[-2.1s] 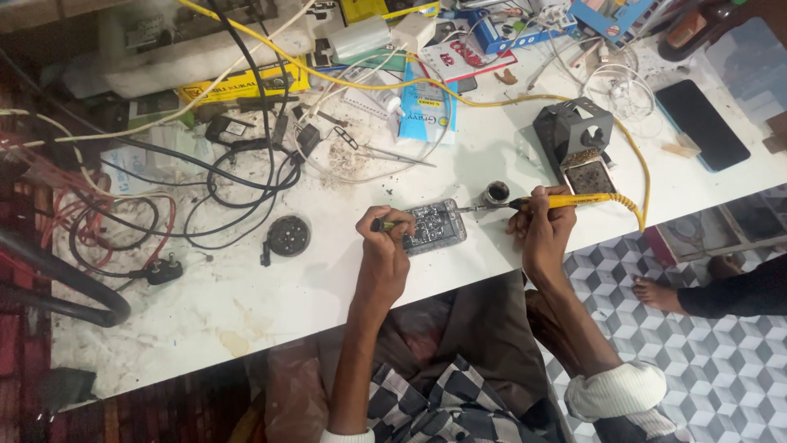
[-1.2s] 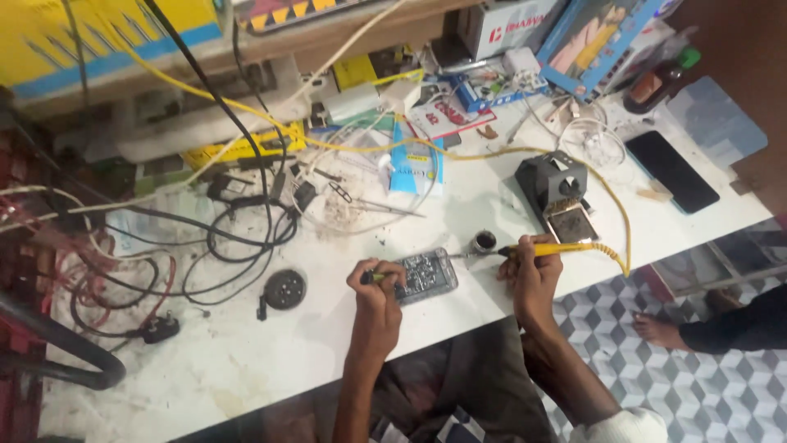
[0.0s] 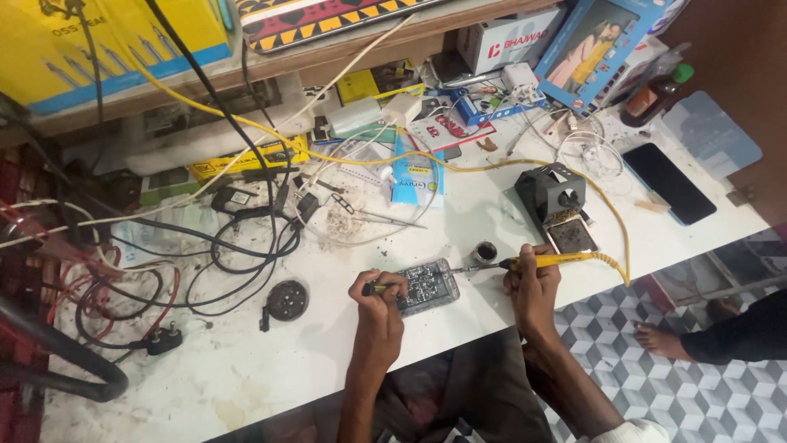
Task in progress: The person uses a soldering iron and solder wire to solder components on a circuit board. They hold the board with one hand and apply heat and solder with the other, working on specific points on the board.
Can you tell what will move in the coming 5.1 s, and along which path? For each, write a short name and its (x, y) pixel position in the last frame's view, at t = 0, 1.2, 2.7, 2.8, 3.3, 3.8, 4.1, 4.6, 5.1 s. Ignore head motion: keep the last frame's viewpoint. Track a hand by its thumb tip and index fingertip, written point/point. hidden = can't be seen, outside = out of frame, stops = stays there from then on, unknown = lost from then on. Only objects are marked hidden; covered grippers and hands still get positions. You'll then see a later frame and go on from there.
yellow soldering iron: (539, 261) (540, 258) (625, 248) (635, 250) (639, 255) (545, 254) (533, 260) stops
green and black screwdriver: (379, 288) (376, 287) (447, 291) (468, 287) (497, 260) (364, 290) (371, 272) (377, 265) (384, 260)
small cylindrical flux pot: (484, 253) (484, 253) (484, 253) (484, 253) (485, 222) stops
left hand: (392, 288)/(379, 274) (389, 286)/(377, 273) (458, 290)/(445, 275) (484, 299)/(469, 279) (500, 290)/(485, 245) (378, 284)/(368, 276) (375, 275)/(386, 272) (380, 267)/(390, 269) (387, 259)/(403, 253)
right hand: (529, 247)/(525, 259) (531, 246)/(526, 253) (658, 246)/(624, 252) (667, 244)/(629, 251) (663, 240)/(629, 256) (543, 239)/(536, 248) (528, 246)/(522, 254) (526, 246)/(521, 256) (531, 249)/(526, 260)

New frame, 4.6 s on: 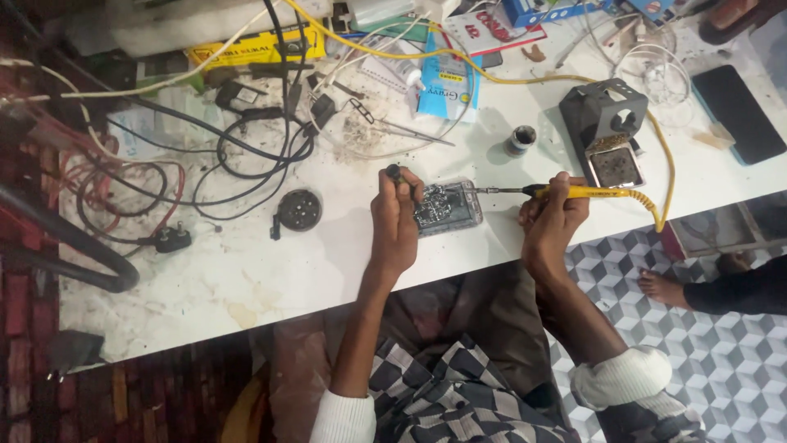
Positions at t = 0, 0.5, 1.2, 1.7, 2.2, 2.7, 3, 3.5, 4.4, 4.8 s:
left hand: (404, 180)/(413, 185) (412, 173)/(429, 169) (401, 173)/(416, 179) (404, 185)/(416, 188) (407, 189)/(414, 183) (406, 191)/(417, 190) (407, 189)/(413, 175) (407, 186)/(416, 185) stops

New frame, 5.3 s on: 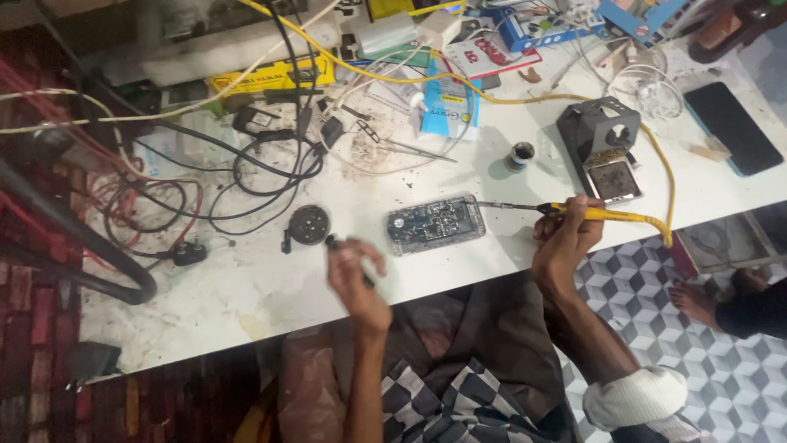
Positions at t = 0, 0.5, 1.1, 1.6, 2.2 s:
yellow soldering iron: (580, 212) (576, 217) (570, 232) (565, 244) (582, 237)
green and black screwdriver: (350, 261) (303, 263) (359, 245) (438, 257) (450, 257)
round dark metal tin: (309, 225) (309, 225) (372, 210) (451, 223) (459, 209)
left hand: (343, 249)/(362, 246) (339, 248)/(279, 253) (386, 219)/(350, 198) (452, 244)/(436, 203) (460, 236)/(440, 197)
right hand: (585, 195)/(573, 206) (575, 207)/(571, 207) (569, 222)/(568, 221) (556, 237)/(563, 233) (577, 225)/(571, 227)

